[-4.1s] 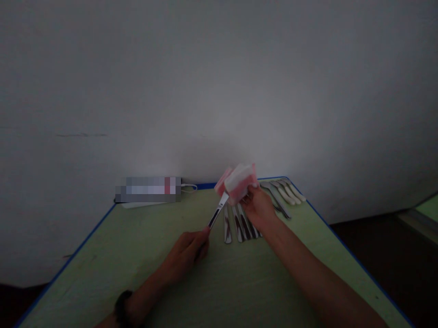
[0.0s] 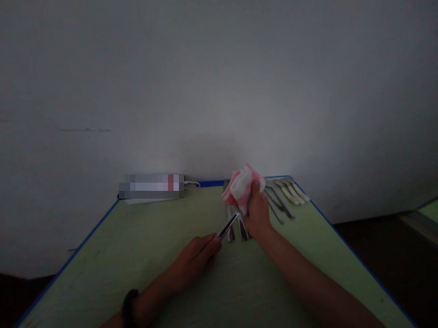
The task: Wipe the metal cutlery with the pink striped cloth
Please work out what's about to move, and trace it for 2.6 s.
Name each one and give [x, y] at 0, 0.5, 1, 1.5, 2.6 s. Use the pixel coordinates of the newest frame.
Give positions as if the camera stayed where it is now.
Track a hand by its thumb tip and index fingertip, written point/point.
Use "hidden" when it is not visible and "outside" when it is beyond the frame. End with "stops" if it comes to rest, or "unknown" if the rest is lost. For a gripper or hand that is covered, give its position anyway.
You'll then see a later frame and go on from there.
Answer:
pink and white striped cloth: hidden [245, 184] [254, 179] hidden [233, 195]
metal table knife: [237, 215] [241, 210] [249, 211] [235, 211] [228, 227]
left hand: [221, 239]/[213, 259] [223, 243]/[230, 236] [228, 258]/[234, 252] [217, 236]/[220, 244] [225, 240]/[226, 244]

